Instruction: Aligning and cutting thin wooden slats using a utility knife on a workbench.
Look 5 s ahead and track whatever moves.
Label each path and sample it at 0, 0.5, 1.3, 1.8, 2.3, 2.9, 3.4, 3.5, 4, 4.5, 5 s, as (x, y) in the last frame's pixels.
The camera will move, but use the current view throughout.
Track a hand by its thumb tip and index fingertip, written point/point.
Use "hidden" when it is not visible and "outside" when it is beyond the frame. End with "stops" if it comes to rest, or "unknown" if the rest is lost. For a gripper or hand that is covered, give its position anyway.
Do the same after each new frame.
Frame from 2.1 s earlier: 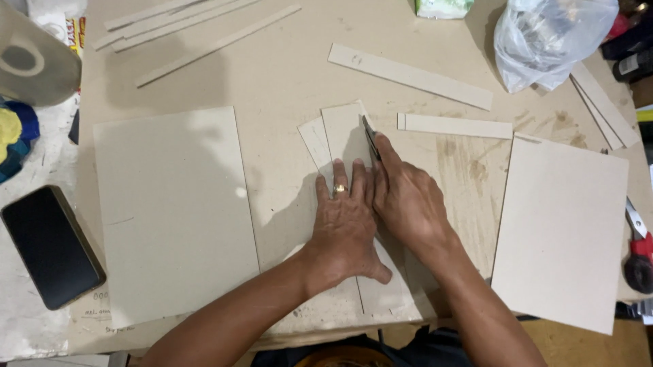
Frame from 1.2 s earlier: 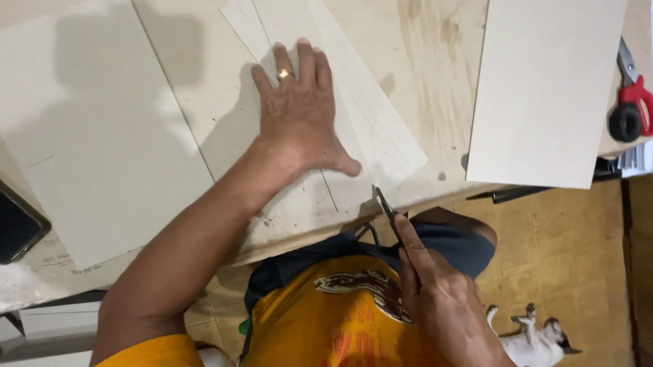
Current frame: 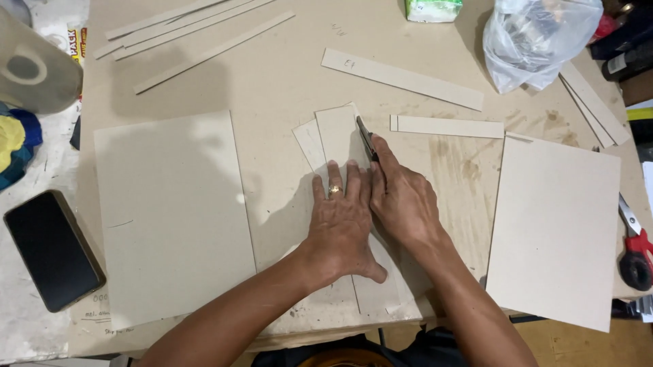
utility knife: (367, 141) (374, 177) (411, 326) (437, 250) (369, 141) (375, 181) (410, 336) (412, 343) (420, 269) (422, 261) (382, 164)
long wide slat: (342, 151) (341, 154) (359, 200) (344, 159) (341, 151) (340, 155) (354, 201) (355, 202) (353, 191) (345, 173) (343, 162)
right hand: (378, 168)/(375, 139) (372, 200)/(373, 166) outside/(416, 329) (438, 286)/(445, 245) (379, 168)/(376, 139) (379, 207)/(376, 173) outside/(419, 332) outside/(425, 340) (398, 280)/(432, 243) (398, 271)/(424, 234) (389, 182)/(388, 153)

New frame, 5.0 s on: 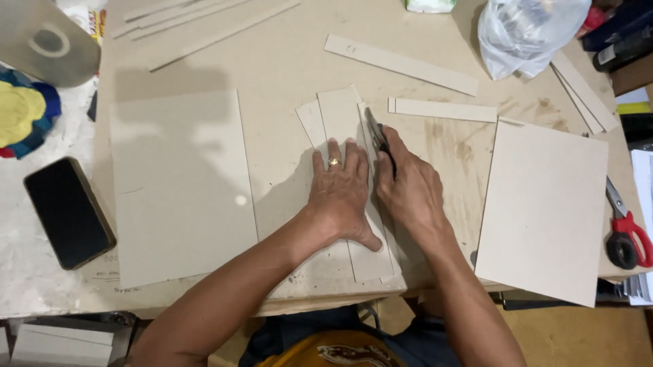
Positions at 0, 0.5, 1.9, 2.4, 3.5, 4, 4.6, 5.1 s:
utility knife: (377, 136) (388, 211) (429, 233) (383, 253) (528, 222) stops
long wide slat: (342, 138) (344, 143) (355, 176) (344, 186) (364, 185) (246, 178) (249, 177) (265, 178)
long thin strip: (375, 189) (375, 189) hidden hidden hidden (384, 195) outside (472, 273)
left hand: (378, 253)/(362, 155) (370, 247)/(361, 154) (381, 251)/(364, 150) (349, 241)/(345, 212) (372, 275)/(337, 223) (298, 263)/(289, 243) (295, 268)/(278, 231) (301, 266)/(280, 228)
right hand: (385, 155)/(384, 129) (391, 235)/(394, 201) (415, 256)/(429, 231) (371, 289)/(388, 253) (371, 285)/(389, 263) (398, 257)/(399, 248) outside (462, 255)/(455, 242)

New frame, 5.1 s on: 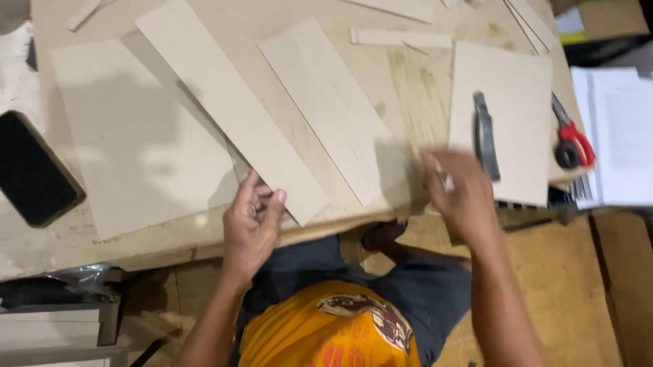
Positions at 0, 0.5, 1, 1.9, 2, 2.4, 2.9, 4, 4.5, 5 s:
long wide slat: (233, 112) (239, 127) (234, 130) (237, 118) (239, 119) (238, 109) (315, 117) (326, 117) stops
medium slat with a pencilled number: (393, 6) (393, 6) outside (333, 118) (334, 116) (340, 112) (340, 112) hidden hidden hidden
short gauge slat with a line at one end: (401, 39) (383, 41) outside (359, 129) (360, 127) (398, 138) (433, 172) (419, 155) stops
long thin strip: (439, 171) outside outside outside outside hidden hidden hidden hidden hidden
left hand: (281, 196)/(255, 166) (287, 203)/(269, 180) (282, 199)/(260, 183) (283, 197)/(261, 172) (283, 197)/(261, 172) (278, 198)/(264, 173) (314, 174)/(300, 142) (341, 174)/(329, 146) (365, 185)/(359, 169) (366, 186)/(363, 169)
right hand: (430, 167)/(422, 158) (397, 41)/(384, 33) (394, 12)/outside (350, 150)/(349, 136) (349, 145)/(349, 129) (396, 152)/(399, 144) (406, 182)/(398, 162) (387, 180)/(376, 160) stops

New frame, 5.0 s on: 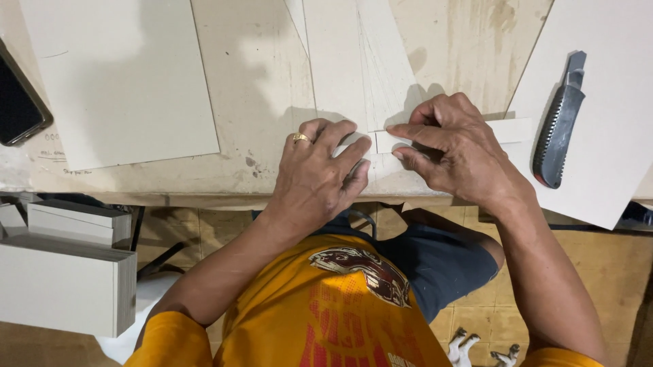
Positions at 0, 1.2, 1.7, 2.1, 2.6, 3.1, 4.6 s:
left hand: (365, 164)/(365, 143) (353, 165)/(355, 144) (349, 174)/(363, 136) (349, 163)/(363, 128) (352, 163)/(358, 126) (357, 166)/(365, 122) (359, 163)/(362, 121)

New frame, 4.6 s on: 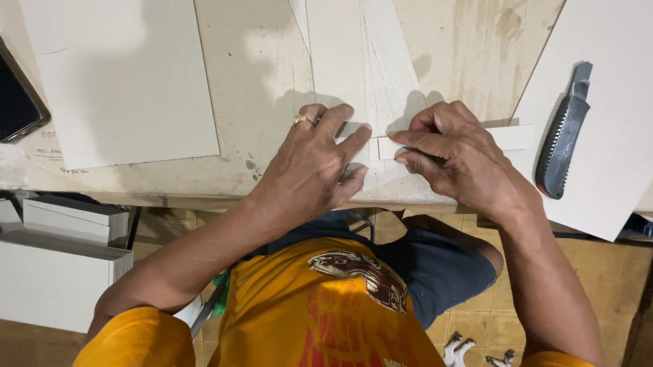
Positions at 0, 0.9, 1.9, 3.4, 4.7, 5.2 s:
long wide slat: (338, 63) (331, 36) (333, 49) (335, 58) (333, 51) (330, 12)
short gauge slat with a line at one end: (452, 143) (453, 141) (454, 142) (453, 141) (453, 142) outside
left hand: (362, 169)/(366, 127) (368, 170)/(366, 135) (360, 169)/(366, 134) (364, 169)/(366, 130) (355, 152)/(365, 134) (358, 152)/(363, 52)
right hand: (400, 165)/(389, 137) (402, 161)/(391, 136) (400, 160)/(392, 142) (401, 165)/(388, 136) (402, 165)/(388, 139) (430, 16)/outside

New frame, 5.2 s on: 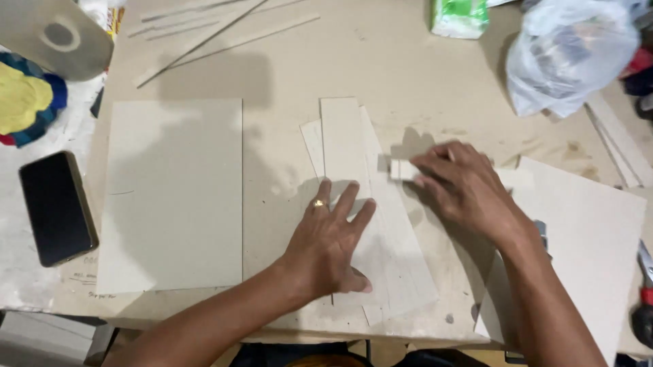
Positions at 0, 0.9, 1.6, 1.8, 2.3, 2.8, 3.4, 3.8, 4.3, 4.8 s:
short gauge slat with a line at one end: (461, 174) (424, 147) (422, 126) (420, 121) (420, 122) (420, 123) (420, 124) (420, 124) (419, 124) (428, 134)
right hand: (418, 185)/(411, 168) (386, 163)/(376, 142) (382, 141)/(373, 123) (381, 139)/(372, 121) (382, 139)/(372, 122) (382, 142)/(372, 123) (381, 143)/(371, 124) (380, 141)/(371, 124) (380, 142)/(370, 124) (387, 154)/(380, 134)

